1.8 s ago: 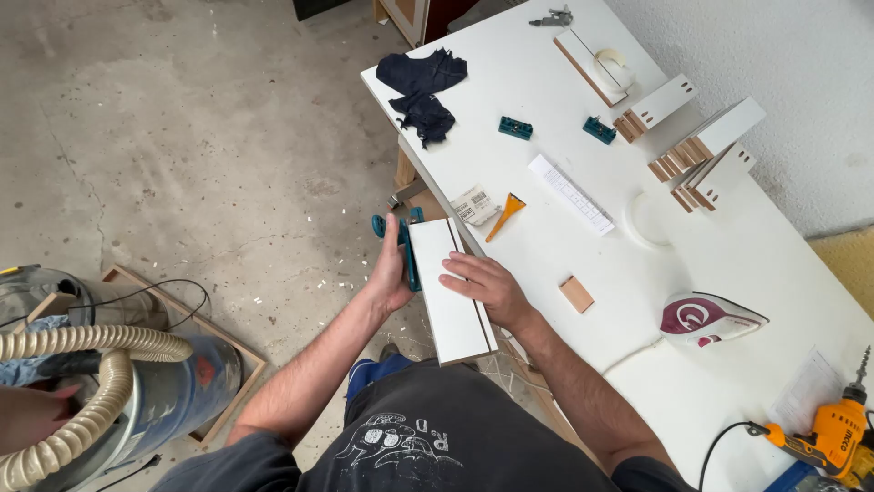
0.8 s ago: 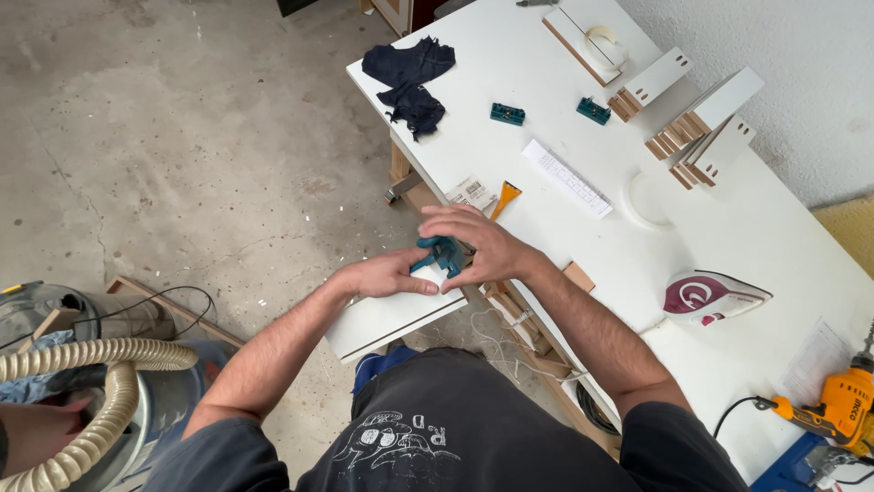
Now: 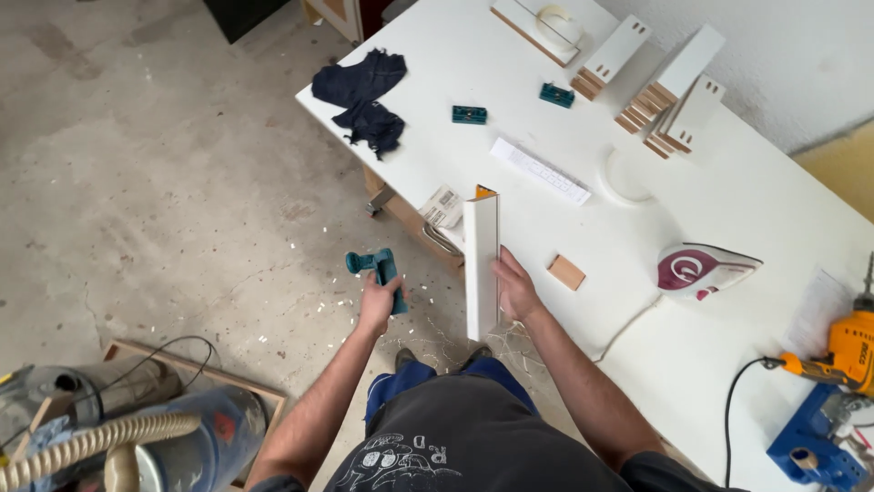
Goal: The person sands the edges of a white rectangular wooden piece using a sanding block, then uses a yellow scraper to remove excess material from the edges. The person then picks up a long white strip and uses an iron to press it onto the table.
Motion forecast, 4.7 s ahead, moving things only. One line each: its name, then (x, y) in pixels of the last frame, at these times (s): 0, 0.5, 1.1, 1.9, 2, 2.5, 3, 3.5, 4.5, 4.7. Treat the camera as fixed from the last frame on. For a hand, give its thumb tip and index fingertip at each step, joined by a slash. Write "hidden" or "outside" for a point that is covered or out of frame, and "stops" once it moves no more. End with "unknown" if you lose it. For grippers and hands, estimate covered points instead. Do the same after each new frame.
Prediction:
white grooved board with pocket holes: (481, 265) (565, 255) (540, 311) (521, 290) (521, 289) (522, 281) (532, 276) (528, 285) stops
teal end cutter with handle: (380, 272) (439, 175) (459, 124) stops
teal rectangular edge trimmer: (468, 115) (468, 115) (468, 115) (469, 103) (469, 98) (523, 178) (487, 273) (463, 268) (568, 357) (528, 385)
left hand: (402, 276)/(394, 276) (436, 194)/(427, 181) (460, 139)/(445, 120) (465, 109)/(470, 93) (463, 106)/(465, 90) (523, 165)/(534, 172) (500, 265)/(494, 257) (531, 296)/(555, 298) stops
right hand: (494, 262)/(490, 240) (572, 244)/(547, 246) (549, 316)/(545, 325) (526, 295)/(518, 306) (526, 291)/(519, 303) (529, 286)/(515, 309) (498, 268)/(509, 287) (473, 269)/(478, 280) (580, 357)/(580, 370) (544, 389)/(540, 402)

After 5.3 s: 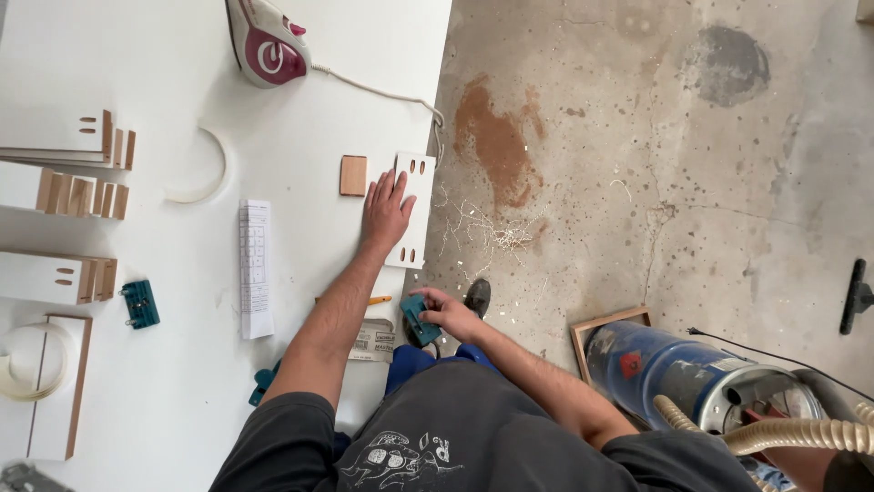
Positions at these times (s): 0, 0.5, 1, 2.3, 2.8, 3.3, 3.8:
teal rectangular edge trimmer: (418, 318) (342, 264) (331, 260) stops
small wooden sanding block: (352, 175) (352, 175) (352, 175) (418, 290) (421, 288) (419, 290) (465, 258)
sandpaper piece with printed back: (371, 340) (371, 340) (371, 340) (420, 270) (424, 273) (414, 280) (457, 259)
left hand: (416, 197)/(405, 173) (311, 276)/(304, 266) (328, 326)/(327, 323) (391, 288)/(402, 282) (414, 310)/(408, 279) (425, 299)/(414, 273) (408, 196)/(403, 183)
right hand: (420, 316)/(411, 293) (345, 270)/(339, 256) (361, 254)/(356, 243) (424, 321)/(413, 310) (425, 321)/(416, 308) (424, 321)/(403, 298) (472, 254)/(468, 236)

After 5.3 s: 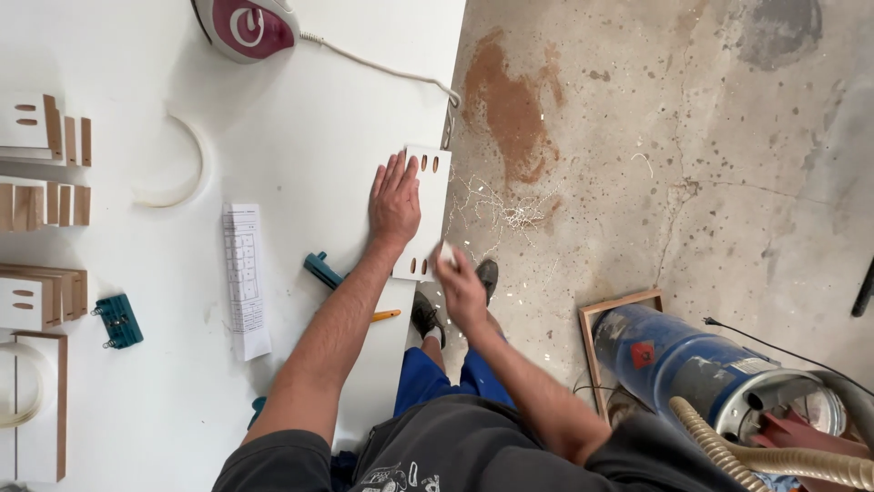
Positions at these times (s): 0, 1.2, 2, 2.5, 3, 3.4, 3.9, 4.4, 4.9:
white grooved board with pocket holes: (425, 215) (426, 213) (425, 212) (423, 212) (424, 214) (425, 212) (424, 211) (423, 215) (466, 254)
small wooden sanding block: (444, 257) (439, 246) (450, 243) (457, 181) (455, 169) (439, 258) (422, 284) (389, 362) (389, 362)
sandpaper piece with printed back: (445, 254) (440, 243) (451, 239) (459, 177) (457, 166) (441, 256) (422, 281) (405, 362) (405, 362)
left hand: (418, 179)/(416, 157) (414, 178)/(415, 159) (412, 177)/(413, 159) (413, 176)/(414, 158) (413, 176)/(414, 158) (413, 176)/(414, 158) (409, 175)/(414, 158) (408, 176)/(412, 160) (471, 217)/(455, 212)
right hand: (441, 273)/(437, 261) (436, 261)/(427, 252) (437, 256)/(440, 240) (441, 192)/(447, 175) (439, 183)/(443, 167) (428, 273)/(424, 259) (418, 295)/(409, 290) (410, 286)/(412, 279) (495, 224)/(469, 226)

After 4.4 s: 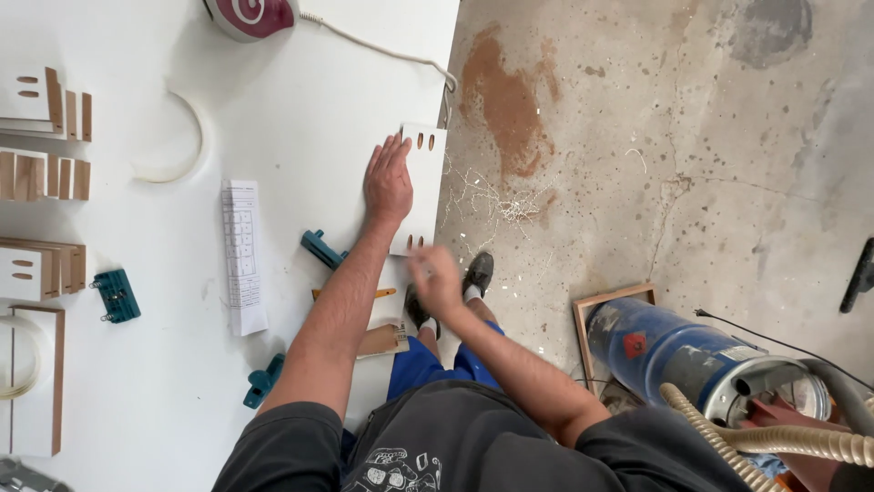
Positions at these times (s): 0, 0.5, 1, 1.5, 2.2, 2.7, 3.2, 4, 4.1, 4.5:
white grooved board with pocket holes: (419, 191) (457, 224) (473, 192) (454, 216) (428, 207) (417, 200) (421, 190) (420, 206) stops
teal rectangular edge trimmer: (322, 249) (322, 249) (322, 249) (322, 249) (322, 249) (322, 249) (329, 223) (431, 282) (432, 275) (437, 238)
left hand: (405, 156)/(410, 139) (466, 194)/(451, 190) (467, 163)/(421, 121) (420, 201)/(427, 222) (423, 204)/(406, 186) (413, 200)/(411, 175) (418, 199)/(413, 174) (419, 202)/(415, 179) stops
right hand: (406, 262)/(408, 256) (490, 200)/(464, 204) (485, 294)/(470, 242) (452, 246)/(464, 229) (441, 163)/(451, 157) (428, 159)/(447, 155) (325, 245)/(320, 214) (426, 277)/(433, 258) (425, 271)/(434, 252) (433, 227)/(441, 211)

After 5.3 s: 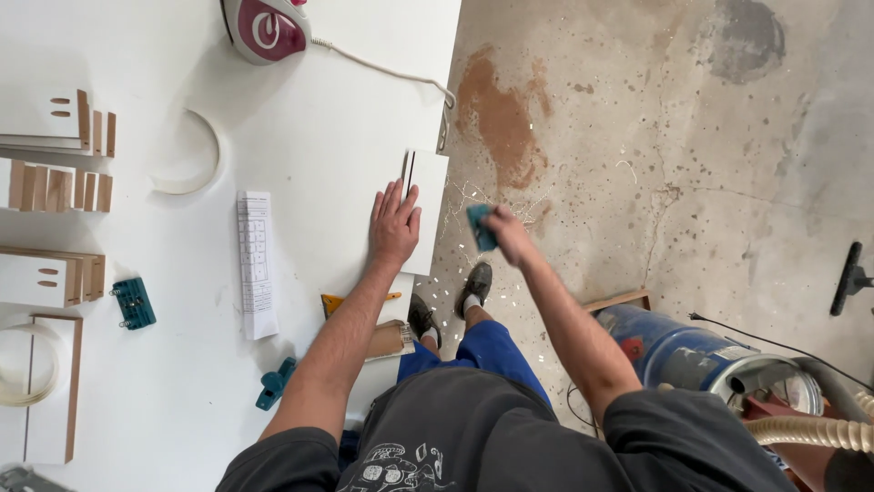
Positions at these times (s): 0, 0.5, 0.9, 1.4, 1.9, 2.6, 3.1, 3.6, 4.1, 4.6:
teal rectangular edge trimmer: (481, 227) hidden hidden hidden (347, 384) stops
small wooden sanding block: (385, 340) (385, 340) (405, 330) (430, 317) (447, 266) (447, 181) (451, 168) (442, 205) (444, 190) (437, 224)
sandpaper piece with printed back: (406, 339) (406, 339) (414, 329) (425, 316) (450, 261) (450, 177) (453, 166) (445, 201) (446, 187) (440, 220)
right hand: (474, 220)/(475, 213) (360, 398)/(352, 368) (373, 355)/(366, 330) (427, 314)/(426, 289) (440, 283)/(448, 263) (441, 196)/(443, 182) (439, 183)/(438, 167) (435, 219)/(434, 206) (437, 204)/(435, 193) (434, 238)/(430, 226)

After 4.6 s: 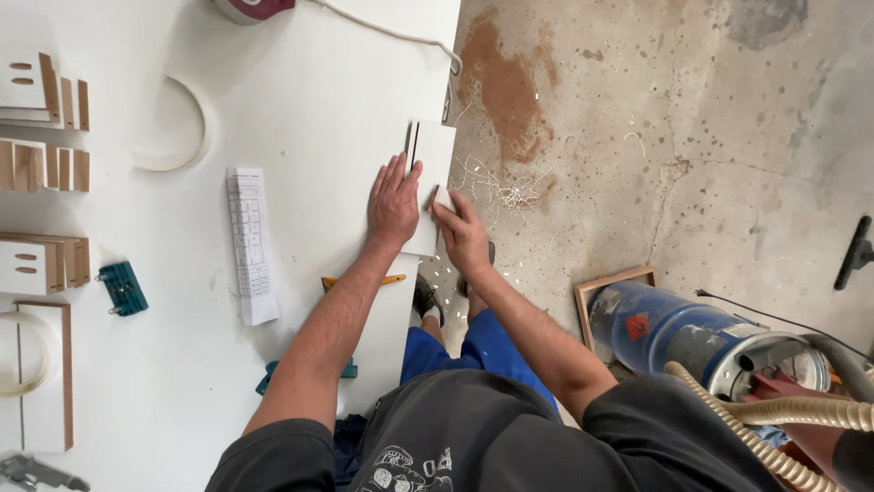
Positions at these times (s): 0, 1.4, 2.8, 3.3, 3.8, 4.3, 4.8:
white grooved board with pocket holes: (426, 187) (425, 185) (426, 189) (426, 188) (447, 199) (529, 224) (496, 304)
small wooden sanding block: (441, 202) (443, 177) (448, 119) (422, 235) (395, 357) stops
sandpaper piece with printed back: (444, 198) (446, 172) (449, 114) (429, 226) (410, 335) stops
left hand: (418, 181)/(421, 162) (414, 178)/(418, 160) (415, 180)/(419, 162) (418, 179)/(418, 161) (456, 208)/(416, 161) (522, 258)/(501, 248) (480, 313)/(480, 295)
right hand: (437, 218)/(434, 205) (440, 191)/(433, 181) (443, 134)/(439, 124) (381, 351)/(374, 331) (449, 238)/(451, 219) (618, 181)/(534, 164) (558, 291)/(547, 302)

